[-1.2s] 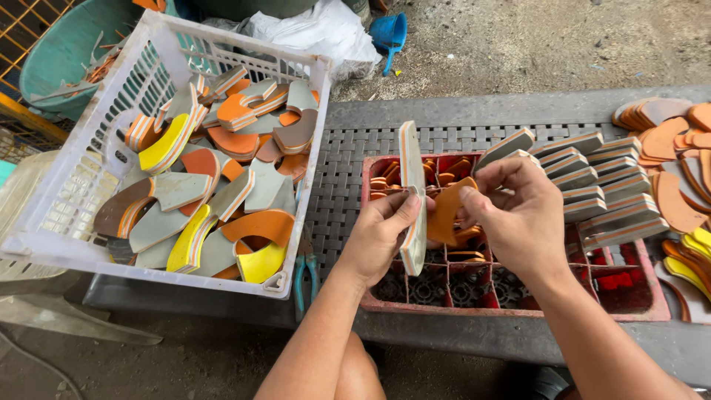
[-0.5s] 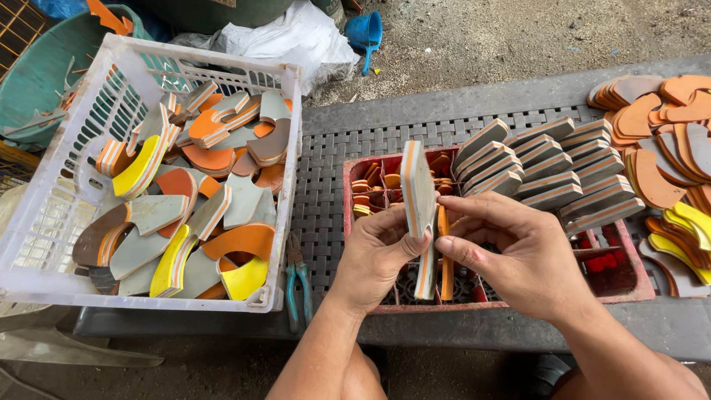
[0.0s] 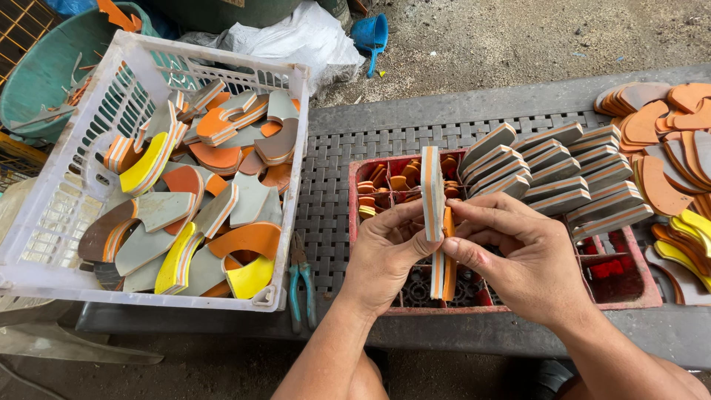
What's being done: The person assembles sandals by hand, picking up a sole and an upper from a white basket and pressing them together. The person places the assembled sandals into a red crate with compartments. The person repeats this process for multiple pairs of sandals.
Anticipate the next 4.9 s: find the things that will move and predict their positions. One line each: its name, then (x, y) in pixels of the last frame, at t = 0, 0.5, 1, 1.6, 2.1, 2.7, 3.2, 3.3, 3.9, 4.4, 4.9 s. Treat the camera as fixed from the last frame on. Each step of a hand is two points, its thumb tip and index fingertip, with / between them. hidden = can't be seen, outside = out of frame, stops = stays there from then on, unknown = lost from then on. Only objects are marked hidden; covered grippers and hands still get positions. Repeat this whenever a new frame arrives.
grey layered blade-shaped foam piece: (434, 218) (434, 216) (438, 217) (435, 197) (437, 198) (435, 206) (446, 213) (447, 216) (444, 219) (469, 198) (484, 191)
curved orange foam piece: (449, 256) (450, 257) (451, 258) (451, 239) (454, 239) (450, 245) (458, 247) (457, 250) (458, 268) (476, 251) (473, 241)
left hand: (434, 234)/(439, 206) (435, 233)/(440, 208) (437, 233)/(443, 204) (453, 244)/(457, 195) (455, 244)/(462, 203) (454, 252)/(458, 202) (460, 256)/(443, 190) (461, 258)/(436, 184) (463, 271)/(457, 210) (470, 258)/(474, 257) (494, 298)/(472, 226)
right hand: (452, 246)/(450, 204) (455, 245)/(450, 207) (455, 245)/(448, 206) (456, 300)/(455, 182) (453, 301)/(448, 187) (446, 312)/(448, 191) (464, 240)/(460, 202) (460, 240)/(458, 211) (463, 250)/(461, 231) (492, 215)/(491, 218) (496, 217)/(505, 205)

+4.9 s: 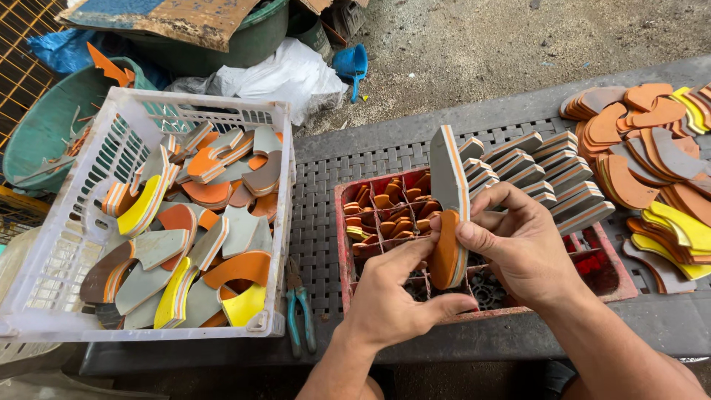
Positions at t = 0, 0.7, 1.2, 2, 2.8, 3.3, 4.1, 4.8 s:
grey layered blade-shaped foam piece: (451, 202) (455, 196) (454, 187) (487, 210) (540, 176) (554, 163) (474, 212) (478, 201)
left hand: (467, 302)/(443, 236) (461, 279)/(436, 221) (440, 242)/(431, 221) (450, 259)/(448, 233) (405, 248)/(406, 233) (403, 253)/(406, 237) (392, 269)/(394, 254) (433, 234)/(433, 226)
right hand: (466, 225)/(473, 213) (466, 223)/(473, 207) (448, 223)/(464, 218) (453, 222)/(451, 220) (518, 165)/(505, 166) (528, 162)/(516, 154) (454, 231)/(447, 220) (451, 217)/(453, 208)

